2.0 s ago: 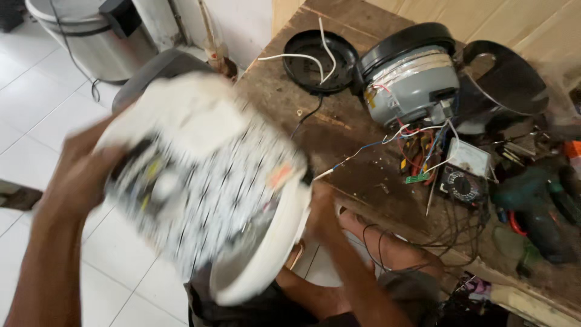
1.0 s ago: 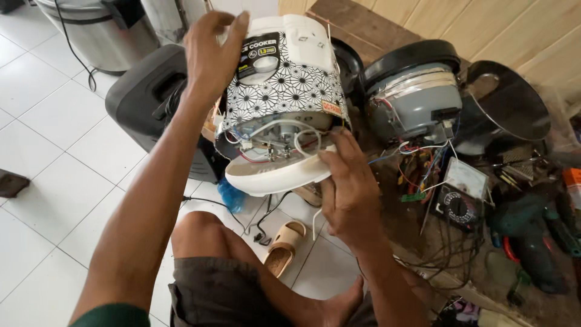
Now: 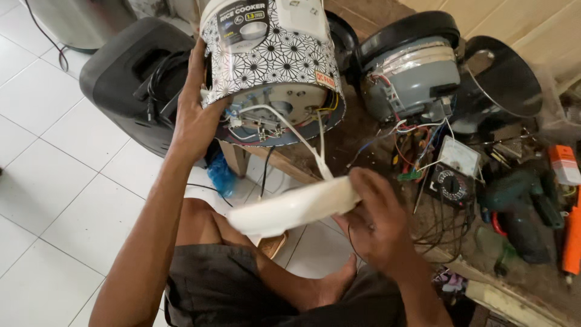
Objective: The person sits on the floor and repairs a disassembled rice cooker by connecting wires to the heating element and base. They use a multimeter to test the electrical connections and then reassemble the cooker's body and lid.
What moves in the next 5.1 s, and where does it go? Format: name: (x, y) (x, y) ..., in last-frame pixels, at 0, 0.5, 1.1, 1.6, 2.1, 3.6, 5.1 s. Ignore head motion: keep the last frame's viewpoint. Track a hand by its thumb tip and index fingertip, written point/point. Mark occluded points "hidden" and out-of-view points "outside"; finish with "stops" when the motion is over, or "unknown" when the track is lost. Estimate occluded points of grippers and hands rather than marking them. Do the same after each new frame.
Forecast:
white round vented base cover: (294, 205) (281, 203) (410, 166) (390, 163) (288, 203) (298, 201) (293, 217)
left hand: (228, 100)/(199, 43) (235, 105)/(193, 58) (229, 135)/(201, 92) (205, 114)/(197, 81) (207, 132)/(185, 100) (290, 157)/(290, 156) (300, 154)/(298, 163)
right hand: (344, 218)/(353, 181) (330, 212)/(342, 179) (347, 178)/(353, 158) (330, 164)/(327, 150) (330, 160)/(318, 151) (306, 146)/(308, 146) (311, 130)/(310, 136)

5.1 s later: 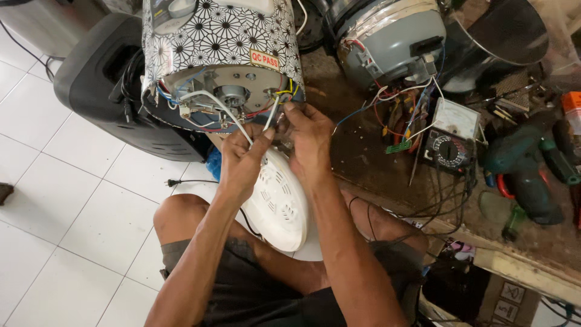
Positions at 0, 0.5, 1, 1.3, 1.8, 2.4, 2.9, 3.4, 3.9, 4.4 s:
white round vented base cover: (274, 200) (277, 182) (269, 186) (266, 184) (273, 185) (279, 186) (275, 189) (273, 190) (278, 184) (277, 181)
left hand: (273, 133)/(272, 142) (258, 153)/(254, 138) (253, 144)/(250, 133) (244, 139)/(245, 133) (242, 136)/(241, 129) (250, 127)/(252, 119) (259, 118)/(256, 118) (262, 122)/(259, 116) (264, 125)/(263, 111) (256, 134)/(252, 123)
right hand: (285, 106)/(285, 112) (289, 108)/(290, 112) (280, 122)/(282, 124) (276, 120)/(277, 121) (279, 126)/(279, 126) (268, 131)/(271, 104) (269, 121)/(267, 110) (277, 112)/(276, 108) (330, 139)/(326, 133) (412, 168)/(417, 166)

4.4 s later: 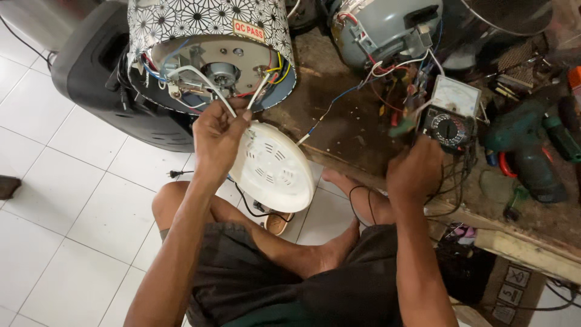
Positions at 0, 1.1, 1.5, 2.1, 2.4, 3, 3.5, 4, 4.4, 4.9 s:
patterned rice cooker body: (211, 36) (211, 36) (211, 36) (211, 36) (211, 36) (211, 36) (211, 36) (211, 36) (211, 36) (222, 46)
white round vented base cover: (271, 167) (261, 171) (258, 172) (251, 178) (256, 176) (257, 175) (257, 178) (258, 176) (266, 171) (271, 172)
left hand: (248, 120)/(244, 109) (244, 127)/(239, 127) (244, 119)/(242, 133) (246, 121)/(252, 121) (254, 124)/(255, 119) (261, 116)/(264, 120) (269, 110)/(269, 118) (272, 114)/(277, 109) (268, 109)/(273, 116) (267, 122)/(269, 129)
right hand: (410, 153)/(415, 150) (410, 157)/(409, 142) (399, 155)/(404, 147) (239, 105)/(245, 114) (262, 111)/(261, 114) (273, 95)/(271, 103) (272, 96)/(273, 99) (273, 92)/(275, 100) (271, 88)/(272, 94) (280, 77)/(281, 76)

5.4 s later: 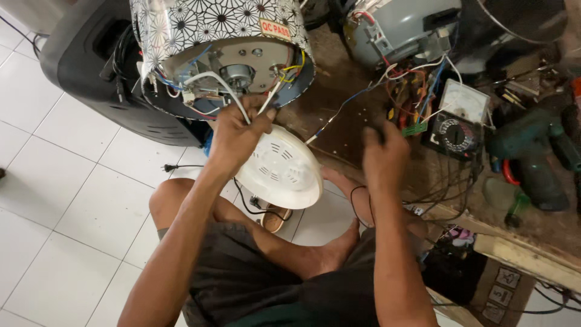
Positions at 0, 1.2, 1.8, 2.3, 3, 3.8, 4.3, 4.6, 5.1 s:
white round vented base cover: (279, 167) (270, 159) (274, 165) stops
gray multimeter probe: hidden hidden hidden (283, 179) (241, 150) (248, 143) stops
black multimeter probe: hidden hidden (384, 207) (299, 226) (333, 179) (310, 129) (301, 125) stops
left hand: (273, 118)/(273, 108) (252, 122)/(237, 114) (324, 205)/(315, 174) (299, 206)/(293, 182) (249, 142)/(238, 117) (254, 136)/(253, 115) stops
right hand: (368, 133)/(373, 122) (480, 156)/(492, 157) (377, 230)/(380, 221) (298, 214)/(304, 218) (324, 193)/(318, 162) (310, 108)/(300, 96) (296, 108)/(290, 97) (292, 109)/(283, 98) (289, 111)/(283, 96)

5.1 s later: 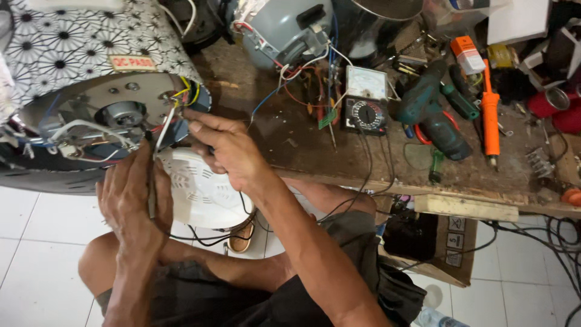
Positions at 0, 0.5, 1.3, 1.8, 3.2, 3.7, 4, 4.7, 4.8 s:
gray multimeter probe: (152, 180) (150, 182) (145, 187) (147, 186) (143, 189) (135, 192) stops
black multimeter probe: (205, 144) (213, 143) (208, 144) (210, 143) (209, 145) (208, 147) (215, 146) stops
left hand: (159, 172)/(149, 146) (156, 170)/(151, 151) (152, 175)/(145, 159) (156, 173)/(150, 160) (151, 177)/(148, 160) (147, 178)/(145, 161) (145, 182)/(144, 164) (146, 179)/(147, 158) (150, 184)/(151, 166)
right hand: (191, 133)/(183, 119) (201, 129)/(194, 115) (199, 127)/(187, 113) (197, 126)/(185, 116) (195, 128)/(188, 116) (196, 131)/(189, 118) (202, 130)/(195, 117) (203, 132)/(196, 117) (207, 134)/(197, 117)

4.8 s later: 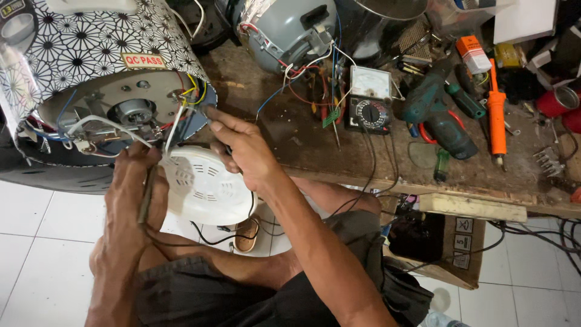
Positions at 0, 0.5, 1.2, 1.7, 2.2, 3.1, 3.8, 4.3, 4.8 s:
gray multimeter probe: (146, 187) (189, 235) (205, 234) (221, 204) (211, 215) (213, 220) (215, 222) (218, 224) (221, 227)
black multimeter probe: (223, 144) (231, 194) (252, 199) (247, 203) (250, 212) (254, 223) (256, 228) (260, 230) (262, 235)
left hand: (159, 179)/(161, 161) (204, 220)/(201, 200) (222, 223)/(224, 196) (238, 211)/(238, 191) (226, 205)/(217, 233) (227, 206)/(220, 234) (230, 209)/(226, 238) (233, 210)/(229, 238) (238, 216)/(226, 241)
right hand: (214, 132)/(205, 115) (224, 196)/(210, 181) (245, 181)/(227, 183) (237, 198)/(229, 195) (243, 222)/(243, 197) (396, 96)/(398, 61) (366, 121)/(363, 129) (387, 132)/(399, 129) (381, 88)/(405, 69)

